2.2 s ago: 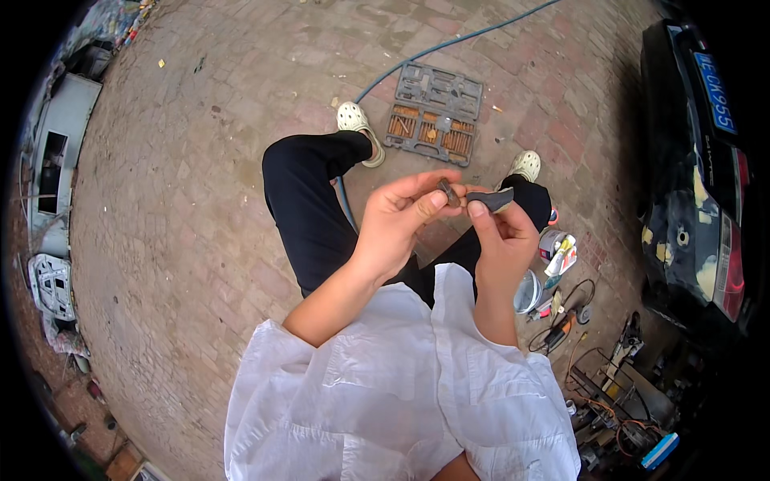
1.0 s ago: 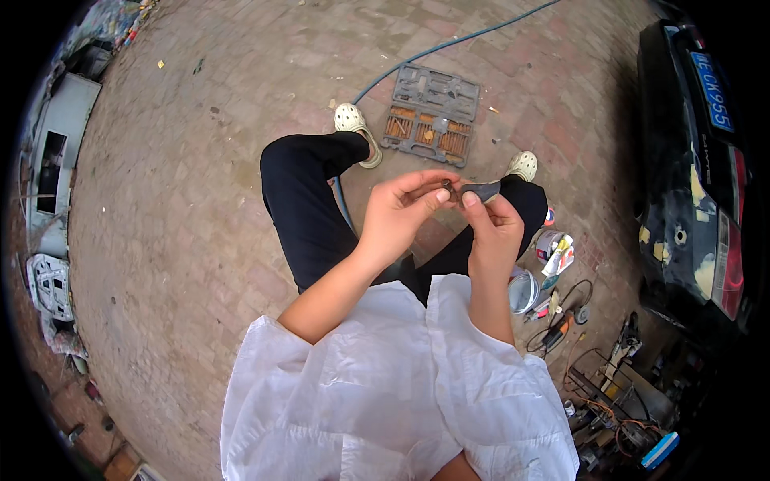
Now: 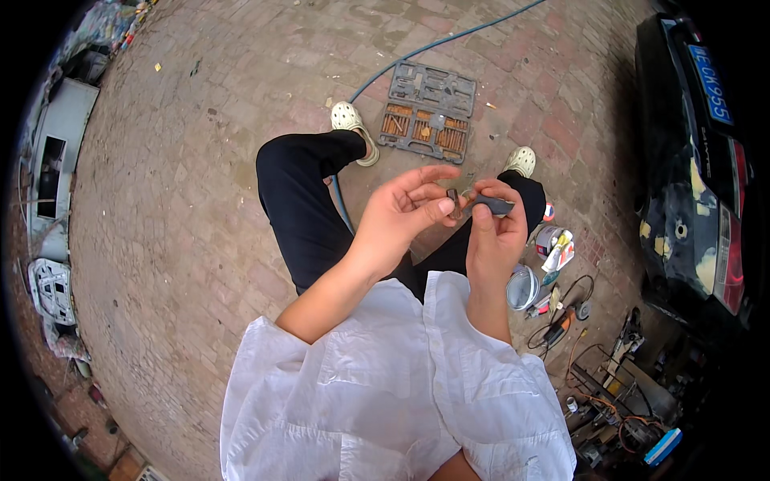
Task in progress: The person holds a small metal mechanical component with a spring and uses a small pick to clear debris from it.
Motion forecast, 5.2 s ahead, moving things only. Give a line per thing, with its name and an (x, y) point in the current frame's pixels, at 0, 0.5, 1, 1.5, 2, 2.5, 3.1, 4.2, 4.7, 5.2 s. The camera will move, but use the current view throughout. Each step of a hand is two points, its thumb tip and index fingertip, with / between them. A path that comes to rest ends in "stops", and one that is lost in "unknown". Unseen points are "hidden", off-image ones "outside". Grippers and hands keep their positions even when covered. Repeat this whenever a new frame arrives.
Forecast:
small rusty metal component: (452, 195) (455, 201) (462, 209) (467, 201) (448, 181) (440, 175) (439, 170) (454, 185) (456, 188) (452, 179)
folded dark gray sandpaper strip: (491, 206) (490, 228) (493, 227) (499, 222) (478, 202) (471, 189) (472, 194) (487, 207) stops
left hand: (451, 203)/(459, 181) (449, 207)/(456, 186) (454, 218)/(457, 199) (462, 213)/(464, 191) (443, 189)/(444, 169) (436, 184)/(438, 163) (433, 180)/(435, 159) (449, 197)/(451, 174) (450, 200)/(450, 178) (443, 183)/(449, 164)
right hand: (473, 208)/(486, 192) (465, 224)/(479, 217) (468, 221)/(480, 216) (475, 216)/(485, 209) (461, 199)/(469, 192) (452, 184)/(458, 178) (451, 188)/(459, 181) (463, 200)/(474, 194) (466, 201)/(475, 194) (471, 202)/(476, 194)

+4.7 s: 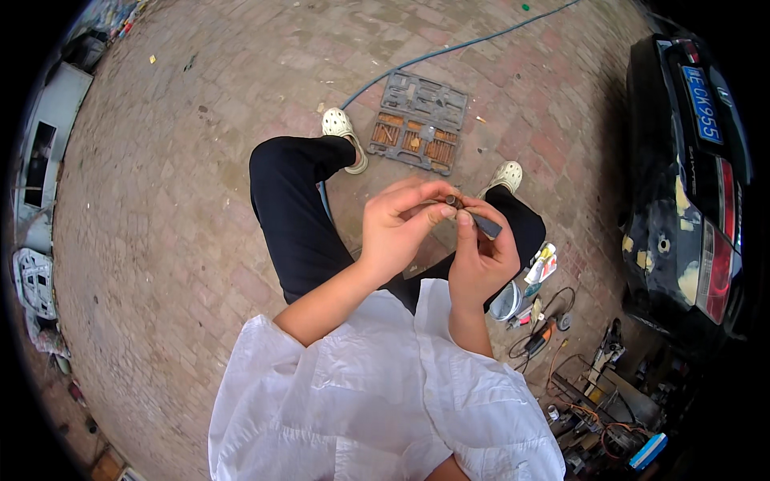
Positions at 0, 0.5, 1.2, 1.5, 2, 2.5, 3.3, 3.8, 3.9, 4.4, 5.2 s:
small rusty metal component: (452, 201) (449, 192) (458, 199) (456, 198) (460, 193) (466, 196) (465, 202) (474, 200) (471, 193) (488, 191) (489, 197)
folded dark gray sandpaper strip: (482, 224) (486, 221) (483, 228) (483, 224) (499, 220) (502, 228) (491, 235) (499, 227) (495, 222) (520, 221) (511, 223)
left hand: (446, 213)/(448, 191) (440, 196)/(447, 178) (452, 204)/(457, 187) (450, 206)/(454, 187) (447, 192)/(459, 176) (459, 203)/(463, 178) (461, 213)/(462, 186) (469, 209)/(468, 185) (467, 205)/(467, 182) (479, 192)/(489, 174) (485, 204)/(488, 182)
right hand: (461, 214)/(470, 208) (467, 215)/(472, 207) (464, 214)/(475, 210) (463, 214)/(474, 208) (476, 216)/(489, 198) (480, 215)/(493, 211) (471, 218)/(488, 214) (476, 212)/(489, 210) (479, 209)/(492, 208) (503, 210)/(512, 204) (491, 209)/(505, 208)

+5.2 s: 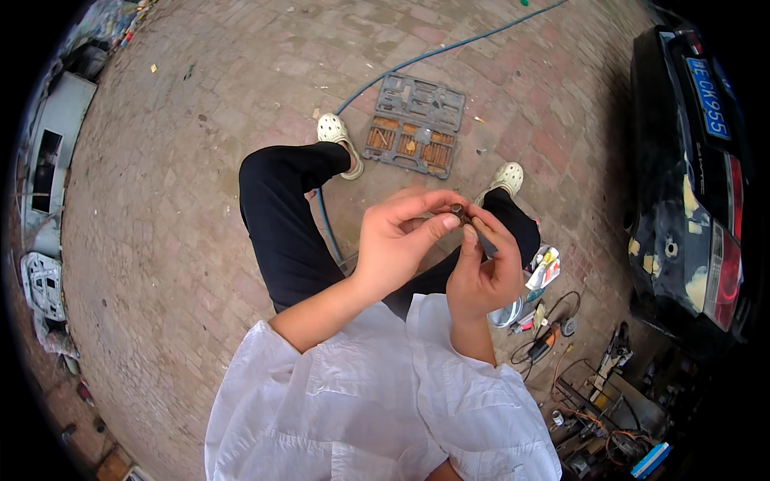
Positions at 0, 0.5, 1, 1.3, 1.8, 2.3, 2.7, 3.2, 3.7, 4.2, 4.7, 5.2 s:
small rusty metal component: (458, 212) (438, 197) (444, 188) (452, 184) (459, 185) (457, 181) (453, 182) (447, 179) (435, 177) (432, 182) stops
folded dark gray sandpaper strip: (484, 239) (463, 225) (489, 210) (485, 210) (484, 209) (481, 205) (477, 207) (472, 203) (468, 201) (457, 203) (457, 208) (458, 210)
left hand: (453, 220)/(457, 195) (431, 202)/(436, 182) (432, 187)/(445, 173) (445, 188)/(453, 168) (454, 193)/(457, 171) (454, 191)/(453, 171) (450, 190)/(450, 171) (444, 189)/(445, 168) (428, 179)/(433, 165) (427, 193)/(425, 172) stops
right hand: (462, 224)/(476, 223) (444, 215)/(454, 210) (470, 209)/(475, 200) (466, 207)/(478, 197) (469, 201)/(480, 194) (463, 198)/(475, 189) (462, 199)/(472, 192) (458, 198)/(468, 188) (451, 198)/(458, 190) stops

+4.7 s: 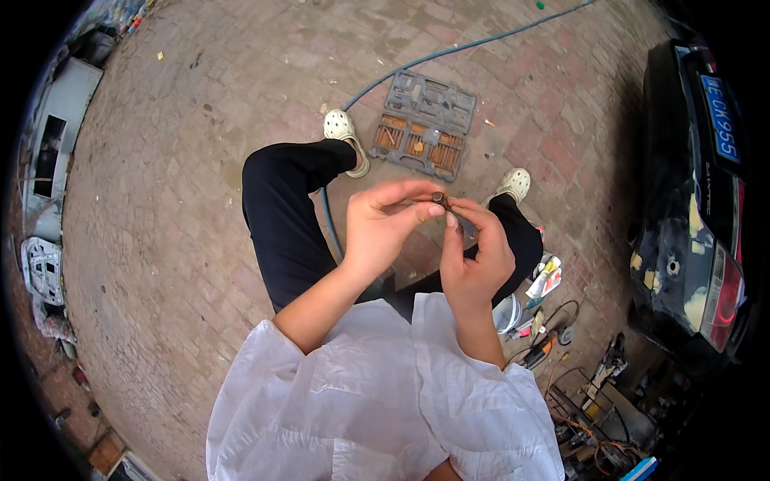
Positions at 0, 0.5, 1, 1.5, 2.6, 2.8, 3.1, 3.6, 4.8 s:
small rusty metal component: (440, 200) (442, 200) (445, 188) (450, 196) (450, 201) (449, 202) (457, 202) (449, 198) (431, 188)
folded dark gray sandpaper strip: (466, 225) (467, 228) (454, 221) (483, 226) (474, 223) (471, 226) (479, 220) (470, 220) (454, 217)
left hand: (437, 210)/(435, 188) (440, 211)/(436, 187) (437, 195)/(444, 172) (442, 202)/(453, 178) (444, 213)/(448, 188) (444, 211)/(447, 189) (450, 212)/(454, 190) (443, 208)/(447, 188) (426, 191)/(436, 178)
right hand: (452, 220)/(462, 211) (456, 216)/(464, 208) (442, 221)/(445, 209) (464, 216)/(473, 208) (460, 219)/(469, 209) (461, 221)/(468, 210) (466, 218)/(474, 209) (461, 218)/(468, 207) (450, 216)/(452, 207)

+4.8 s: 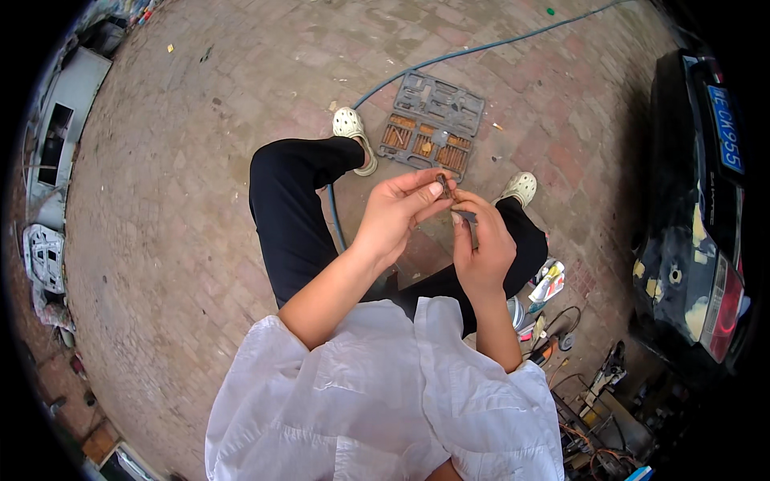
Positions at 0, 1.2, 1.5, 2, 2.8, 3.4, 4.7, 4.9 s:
small rusty metal component: (444, 186) (455, 194) (465, 201) (458, 195) (460, 202) stops
folded dark gray sandpaper strip: (466, 215) (484, 207) (489, 208) (488, 220) (489, 220) (482, 224) stops
left hand: (439, 188)/(449, 176) (449, 205)/(458, 186) (451, 209)/(461, 193) (450, 195)/(459, 178) (453, 205)/(464, 189) (455, 216)/(464, 199) (449, 203)/(460, 190) (450, 203)/(461, 190)
right hand: (462, 215)/(463, 206) (470, 210)/(469, 205) (470, 211)/(471, 206) (473, 217)/(482, 208) (479, 226)/(490, 212) (472, 226)/(480, 219) stops

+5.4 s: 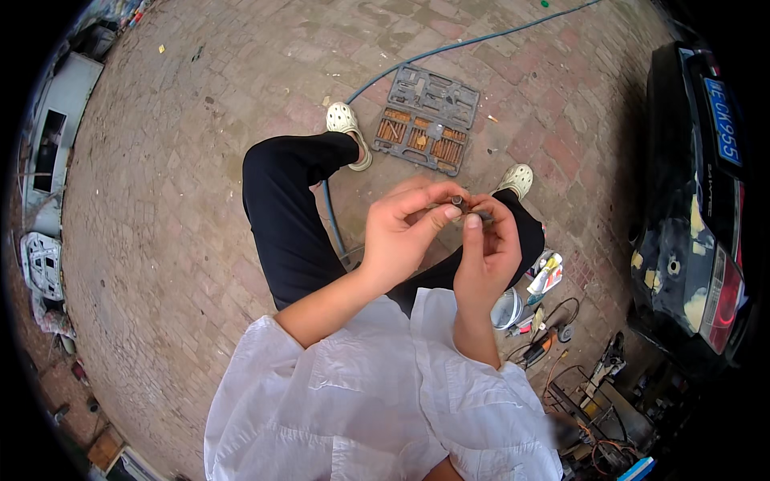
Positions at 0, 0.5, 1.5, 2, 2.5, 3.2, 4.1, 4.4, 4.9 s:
small rusty metal component: (460, 203) (458, 198) (459, 198) (457, 196) (454, 199) (453, 197) (439, 187) (434, 179) (443, 188)
folded dark gray sandpaper strip: (481, 215) (479, 220) (479, 212) (479, 210) (475, 215) (477, 213) (462, 215) (468, 195) (479, 214)
left hand: (454, 215)/(459, 193) (449, 202)/(458, 185) (452, 205)/(459, 184) (450, 201)/(458, 184) (451, 206)/(459, 190) (449, 203)/(458, 183) (436, 194)/(444, 175) (426, 183)/(439, 165) (434, 190)/(447, 172)
right hand: (468, 218)/(473, 210) (473, 217)/(480, 210) (469, 212)/(475, 204) (467, 213)/(473, 205) (464, 215)/(470, 210) (465, 213)/(467, 204) (456, 209)/(462, 200) (462, 199)/(465, 186) (461, 208)/(468, 203)

